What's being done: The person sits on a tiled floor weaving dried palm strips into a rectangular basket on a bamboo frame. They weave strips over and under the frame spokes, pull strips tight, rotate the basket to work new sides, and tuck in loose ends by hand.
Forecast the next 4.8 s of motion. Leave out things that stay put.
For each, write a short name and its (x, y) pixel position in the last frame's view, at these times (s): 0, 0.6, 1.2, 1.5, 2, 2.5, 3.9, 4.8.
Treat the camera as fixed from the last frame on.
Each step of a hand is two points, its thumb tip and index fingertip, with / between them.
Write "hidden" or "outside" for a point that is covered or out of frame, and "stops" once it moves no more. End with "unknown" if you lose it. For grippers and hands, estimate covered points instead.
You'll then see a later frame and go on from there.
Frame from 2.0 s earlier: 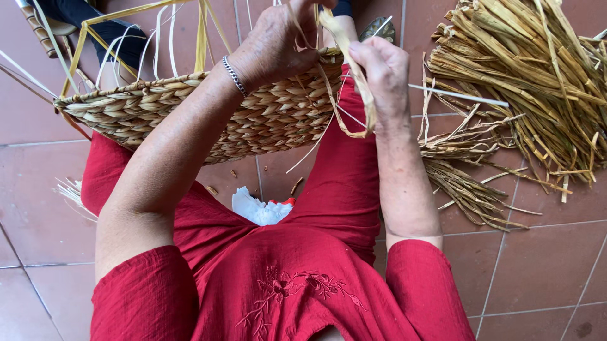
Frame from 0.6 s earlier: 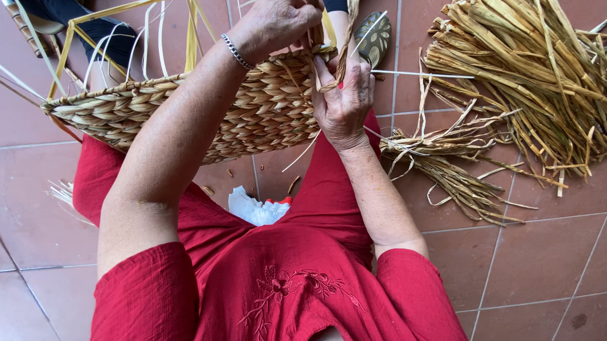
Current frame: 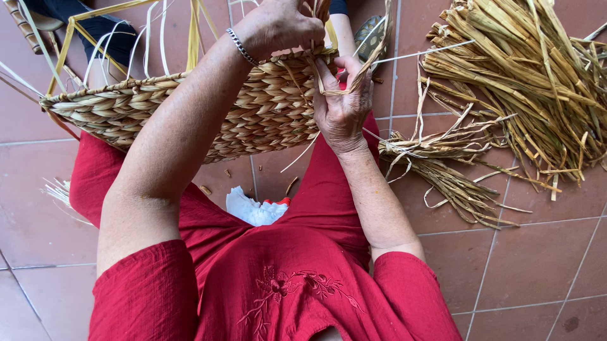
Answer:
dried palm weaving strip: (372, 59) (391, 52) (407, 53) (374, 44) (383, 40) (385, 38) (412, 51) (386, 51)
left hand: (316, 33)/(319, 24) (324, 41)/(328, 34) (326, 46)/(325, 39) (327, 47)/(331, 29) (328, 54)/(337, 30) (325, 56)/(330, 29) (318, 59)/(328, 30) (324, 44)/(321, 39)
right hand: (319, 81)/(319, 58) (321, 80)/(320, 61) (324, 65)/(335, 62) (323, 67)/(334, 66) (323, 68)/(333, 67) (323, 65)/(331, 66) (334, 61)/(336, 61) (330, 82)/(328, 65)

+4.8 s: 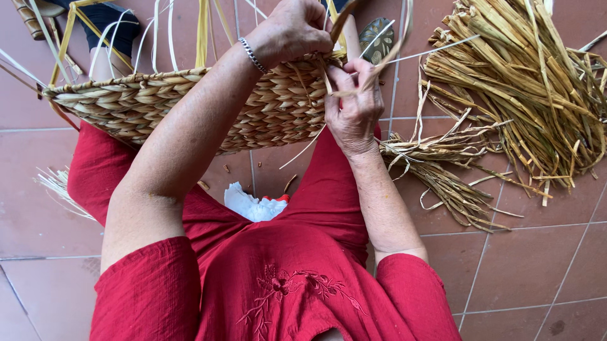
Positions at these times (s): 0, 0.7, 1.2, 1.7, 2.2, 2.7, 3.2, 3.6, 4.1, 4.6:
dried palm weaving strip: (391, 55) (398, 51) (381, 45) (333, 124) (357, 137) (330, 95) (324, 106) (317, 115) (384, 151) (368, 72)
left hand: (329, 45)/(326, 40) (330, 54)/(336, 36) (322, 57)/(336, 13) (324, 59)/(331, 42) (315, 57)/(321, 50) (319, 59)/(320, 49) (326, 69)/(319, 56) (328, 62)/(324, 54) (308, 18)/(321, 21) (334, 47)/(328, 7)
right hand: (335, 83)/(333, 66) (335, 61)/(340, 64) (338, 67)/(345, 63) (337, 170)/(344, 170) (377, 204)/(380, 202) (329, 100)/(334, 103) (323, 115)/(330, 120) (314, 125)/(318, 129) (399, 174)/(398, 159) (380, 84)/(367, 107)

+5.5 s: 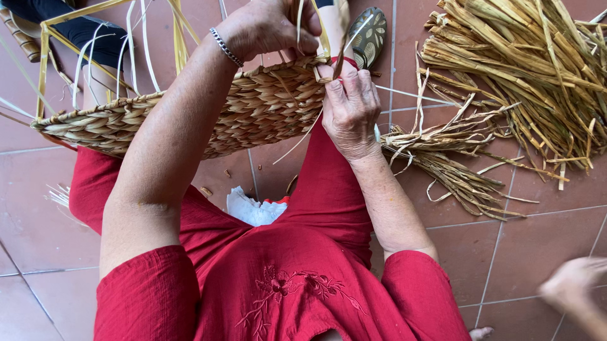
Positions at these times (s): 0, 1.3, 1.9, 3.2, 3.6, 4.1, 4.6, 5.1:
dried palm weaving strip: (339, 64) (331, 51) (360, 122) (344, 100) (367, 33) (355, 35) (347, 36) (340, 26)
left hand: (315, 45)/(312, 32) (323, 50)/(322, 37) (302, 60)/(320, 38) (316, 57)/(311, 50) (291, 14)/(309, 17) (314, 29)/(307, 33) (309, 29)/(293, 8) (310, 22)/(312, 27)
right hand: (332, 83)/(323, 64) (327, 73)/(333, 73) (390, 163)/(394, 165) (360, 118)/(358, 136) outside unknown

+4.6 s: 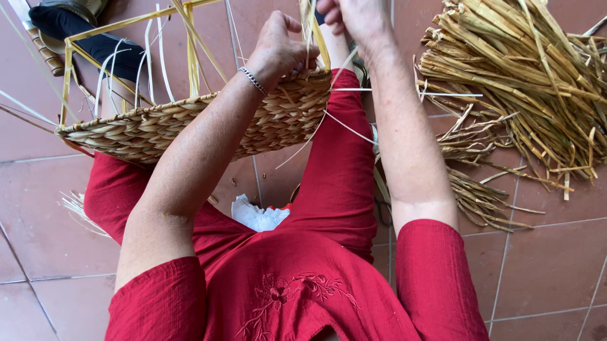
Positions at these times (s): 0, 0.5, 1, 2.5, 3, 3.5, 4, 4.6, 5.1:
woven rectangular basket on frame: (201, 116) (198, 113) (198, 104) (245, 107) (212, 82) (241, 77) (252, 102) stops
dried palm weaving strip: (349, 57) (342, 47) (383, 61) hidden hidden hidden hidden hidden hidden
left hand: (313, 51)/(297, 31) (313, 44)/(315, 49) (307, 36)/(313, 29) (115, 128)/(124, 122) (80, 125)/(89, 114) (153, 121)/(145, 117) (190, 146)/(163, 142) (248, 90)/(242, 80) (248, 88)/(241, 85)
right hand: outside (355, 29)/(357, 16) (423, 62)/(428, 49) (350, 32)/(349, 44) outside/(362, 16) (356, 37)/(357, 37) (347, 73)/(352, 67) (345, 75)/(350, 74) (344, 75)/(350, 75)

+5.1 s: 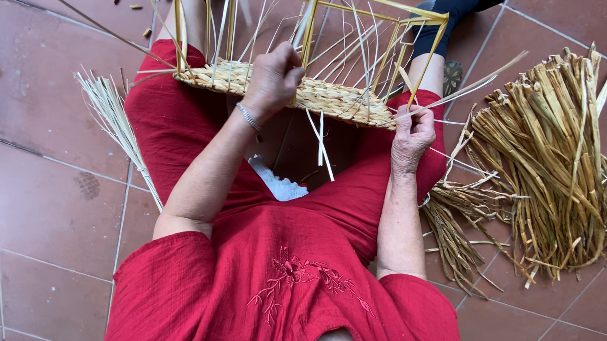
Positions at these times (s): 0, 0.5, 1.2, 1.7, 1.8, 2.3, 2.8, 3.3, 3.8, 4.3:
left hand: (300, 69)/(295, 63) outside/(325, 4) outside (302, 86)/(295, 74) (300, 90)/(298, 78) (298, 94)/(294, 81) (303, 88)/(299, 81) (303, 78)/(301, 56) outside outside
right hand: (402, 108)/(408, 109) (405, 110)/(410, 111) (405, 112)/(411, 112) (406, 106)/(411, 108) (409, 107)/(416, 106) (429, 43)/(429, 49) (443, 37)/(442, 29) (409, 112)/(412, 95) stops

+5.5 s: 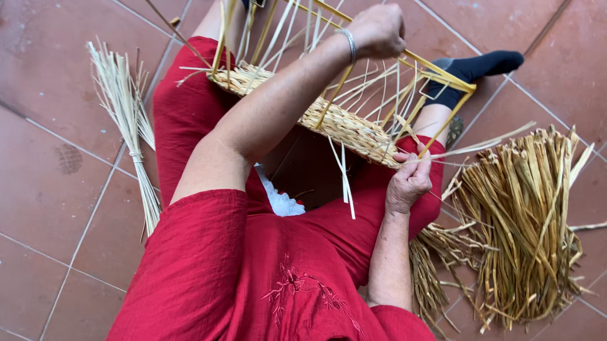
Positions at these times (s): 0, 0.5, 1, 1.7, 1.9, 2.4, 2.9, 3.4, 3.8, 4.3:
woven rectangular basket on frame: (318, 106) (328, 92) (390, 34) (425, 181) (424, 195) (369, 152) (349, 164) (360, 221) (346, 192) (340, 149)
left hand: (399, 46)/(397, 47) (425, 45)/(410, 43) unknown
right hand: (415, 154)/(421, 142) (427, 164)/(425, 152) (509, 164)/(477, 125) (513, 250)/(510, 210) (483, 273)/(490, 232) (405, 237)/(403, 201) (374, 252)/(390, 235) (333, 254)/(346, 258) (308, 215)/(318, 210) (280, 184)/(288, 176)

